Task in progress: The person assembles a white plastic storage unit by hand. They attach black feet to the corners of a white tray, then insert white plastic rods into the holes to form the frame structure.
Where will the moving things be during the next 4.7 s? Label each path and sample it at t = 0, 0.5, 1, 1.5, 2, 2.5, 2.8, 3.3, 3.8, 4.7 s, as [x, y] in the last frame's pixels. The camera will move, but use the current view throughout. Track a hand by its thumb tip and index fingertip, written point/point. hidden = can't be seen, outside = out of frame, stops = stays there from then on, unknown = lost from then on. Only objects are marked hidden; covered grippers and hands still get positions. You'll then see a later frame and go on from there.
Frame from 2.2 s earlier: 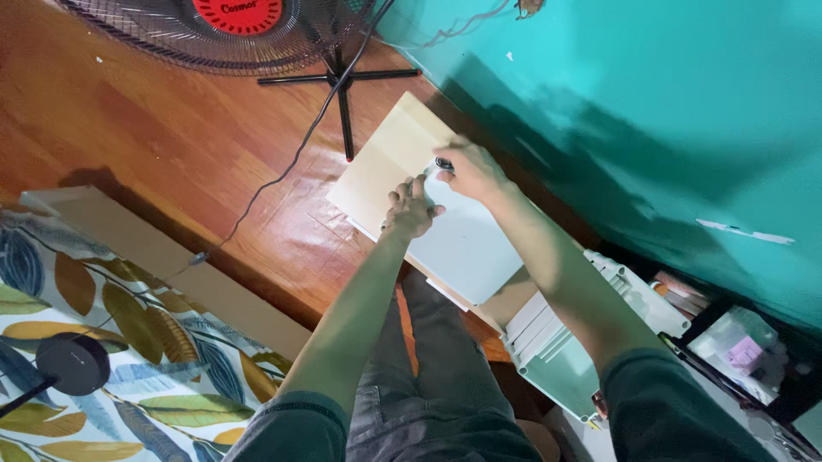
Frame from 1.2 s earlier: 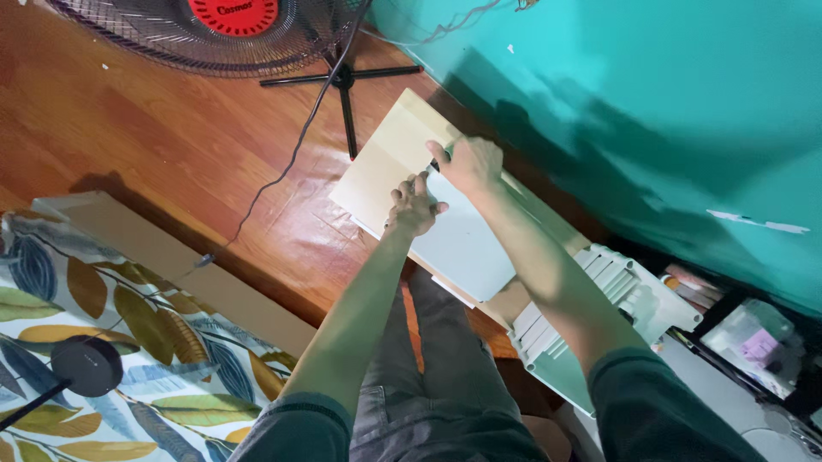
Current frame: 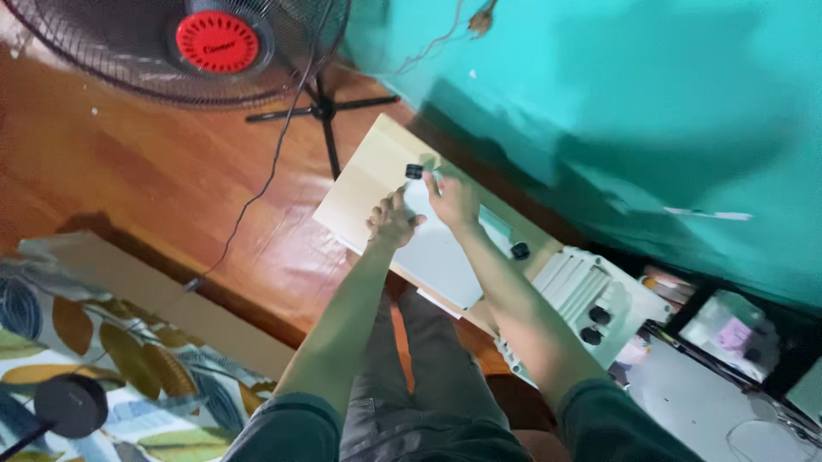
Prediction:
black caster wheel with white stem: [591, 336] [591, 336] [591, 336] [591, 336] [585, 337] [576, 373] [557, 388] [497, 374] [500, 346] [530, 366]
left hand: [424, 219]/[398, 187] [447, 256]/[442, 246] [535, 351]/[535, 353] [586, 366]/[580, 370] [610, 351]/[605, 351] [597, 372]/[590, 362] [564, 398]/[559, 381] [471, 406]/[473, 392] [472, 378]/[472, 371] [564, 370]/[556, 370]
right hand: [425, 174]/[439, 189] [503, 273]/[494, 276] [582, 387]/[570, 383] [630, 412]/[620, 406] [627, 351]/[642, 354] [620, 396]/[624, 394] [576, 451]/[596, 425] [491, 461]/[515, 434] [505, 434]/[520, 398] [575, 435]/[579, 412]

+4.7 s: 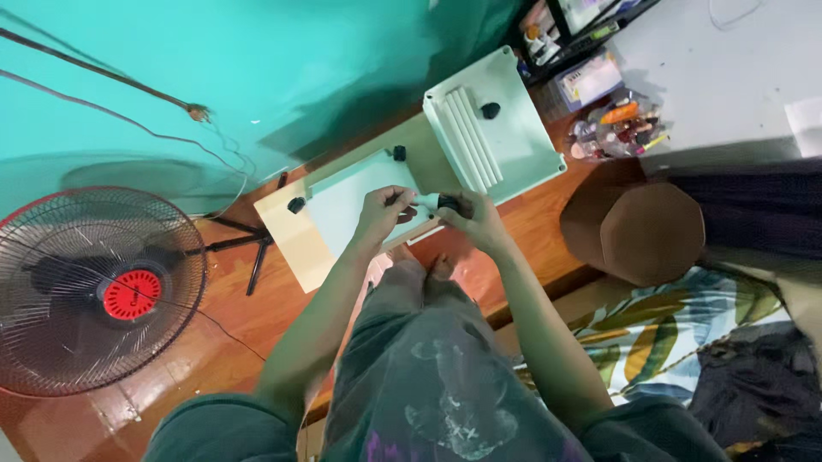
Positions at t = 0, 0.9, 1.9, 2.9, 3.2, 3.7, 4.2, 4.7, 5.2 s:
black caster wheel with white stem: [444, 203] [429, 223] [421, 217] [423, 209] [424, 210] [424, 203] [421, 210] [415, 210] [423, 206]
left hand: [409, 193]/[415, 197] [401, 229]/[407, 191] [404, 226]/[408, 193] stops
right hand: [442, 214]/[441, 199] [426, 224]/[431, 216] [415, 216]/[425, 216] [421, 212]/[428, 212] [420, 203]/[425, 213] [422, 195]/[428, 208] [416, 209]/[427, 217] [410, 215]/[421, 209] [425, 214]/[425, 201]

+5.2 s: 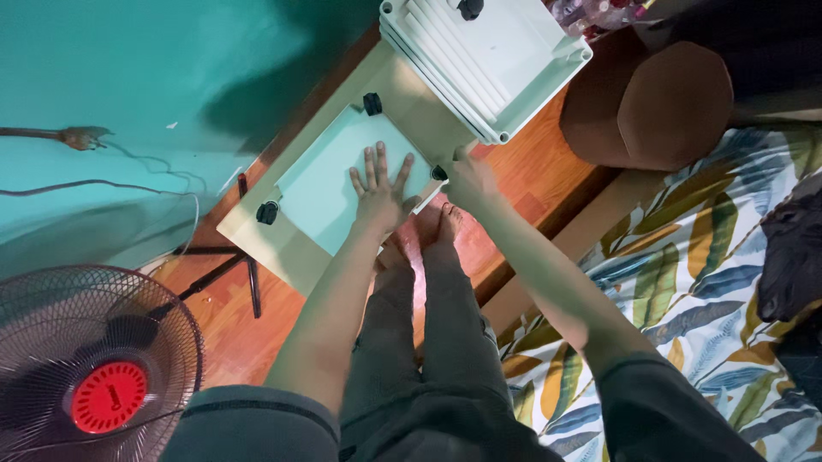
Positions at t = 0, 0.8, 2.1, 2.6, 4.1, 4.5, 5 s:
white plastic tray: [348, 176] [347, 176] [346, 176] [366, 184] stops
black caster wheel with white stem: [470, 8] [470, 8] [470, 8] [470, 8] [470, 8] [470, 8] [490, 10]
left hand: [418, 202]/[409, 156] [422, 198]/[408, 154] [418, 198]/[407, 154] [408, 187]/[399, 172] [497, 73]/[504, 74] [490, 9]/[502, 15] [512, 38]/[509, 37]
right hand: [445, 182]/[440, 165] [430, 165]/[440, 168] [426, 158]/[444, 161] [453, 189]/[451, 193] [579, 29]/[568, 38] outside outside

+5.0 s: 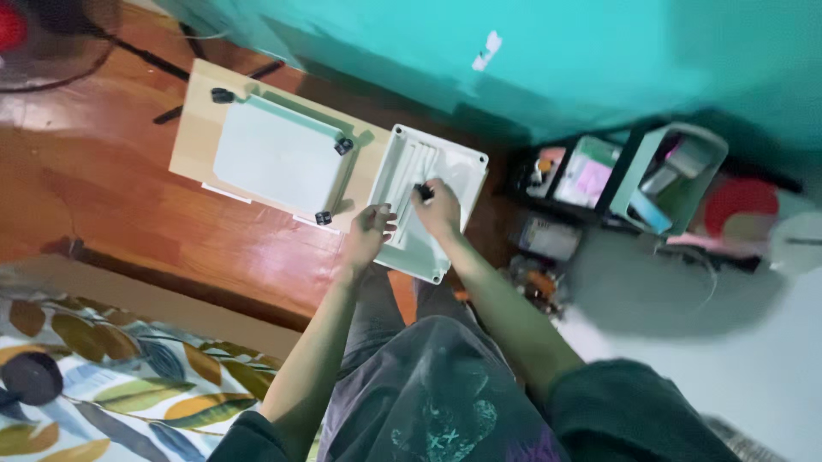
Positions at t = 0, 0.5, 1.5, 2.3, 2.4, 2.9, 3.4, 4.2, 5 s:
black caster wheel with white stem: [424, 191] [302, 198] [280, 220] [240, 220] [236, 225] [226, 198] [228, 181] [228, 178] [251, 184]
left hand: [385, 209]/[391, 207] [271, 231]/[268, 202] [222, 256]/[215, 228] [185, 217]/[197, 212] [185, 217]/[193, 212] [181, 189]/[175, 189] [187, 171]/[176, 174] [186, 173]/[177, 178] [215, 184]/[211, 190]
right hand: [413, 192]/[426, 188] [290, 230]/[301, 201] [246, 217]/[252, 216] [197, 235]/[172, 213] [190, 226]/[169, 209] [205, 187]/[181, 157] [212, 190]/[185, 160] [213, 197]/[198, 167] [217, 205]/[190, 163]

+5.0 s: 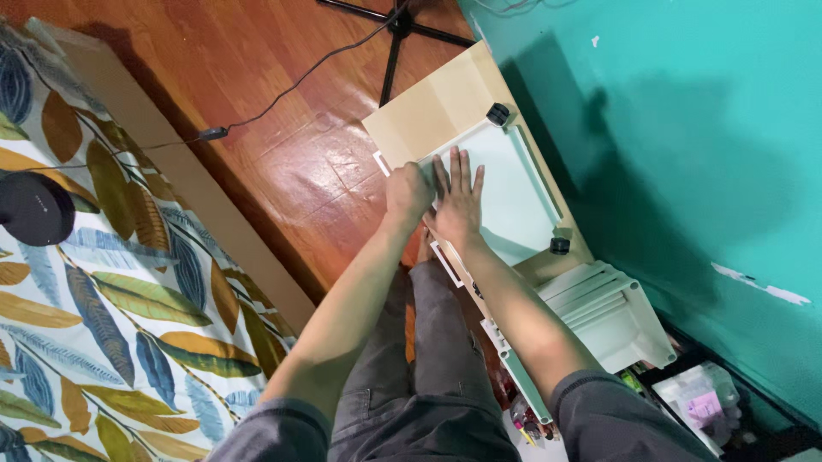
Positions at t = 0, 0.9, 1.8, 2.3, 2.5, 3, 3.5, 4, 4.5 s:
left hand: [429, 178]/[416, 177] [425, 173]/[415, 173] [427, 169]/[408, 172] [428, 170]/[403, 163] [422, 178]/[414, 175] [425, 173]/[419, 170] [424, 169]/[412, 169] [420, 162]/[404, 169] [423, 188]/[433, 146]
right hand: [425, 207]/[440, 155] [423, 203]/[442, 156] [424, 196]/[451, 153] [421, 196]/[450, 151] [424, 199]/[451, 153] [421, 200]/[450, 153] [425, 204]/[451, 156] [426, 197]/[452, 155] [434, 200]/[458, 157]

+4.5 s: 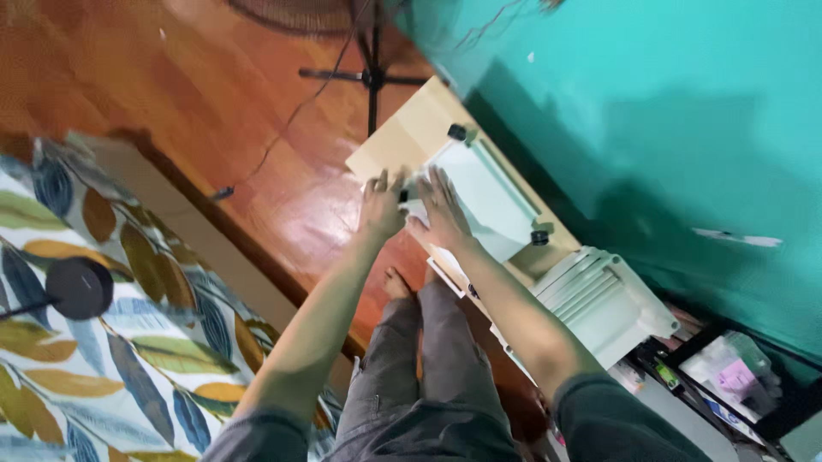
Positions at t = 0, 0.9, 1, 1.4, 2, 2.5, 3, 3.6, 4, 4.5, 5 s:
white plastic tray: [471, 201] [471, 201] [471, 201] [490, 242] [544, 247] [618, 260] [586, 264] [516, 253] [529, 258] [546, 278] [546, 278]
black caster wheel with white stem: [457, 132] [457, 132] [457, 132] [471, 166] [504, 136] hidden hidden hidden hidden hidden hidden
black caster wheel with white stem: hidden [518, 321] [518, 321] [535, 331] [609, 389] hidden hidden hidden hidden hidden hidden
black caster wheel with white stem: [403, 195] [433, 225] [436, 228] [448, 240] [477, 258] hidden hidden hidden hidden hidden hidden
left hand: [401, 213]/[400, 175] [476, 223]/[478, 215] [483, 220]/[484, 216] [496, 206]/[490, 202] [531, 191]/[528, 200] [544, 259]/[560, 243] [508, 241]/[523, 226] [455, 223]/[463, 213] [466, 224]/[471, 203] [527, 278]/[536, 274] [577, 341]/[572, 340]
right hand: [411, 220]/[421, 178] [556, 280]/[551, 272] [563, 287]/[560, 281] [567, 293]/[556, 299] [676, 353]/[632, 323] [734, 428]/[712, 386] [652, 391]/[651, 369] [547, 321]/[545, 320] [558, 324]/[554, 327] [595, 365]/[589, 352] [621, 420]/[615, 404]

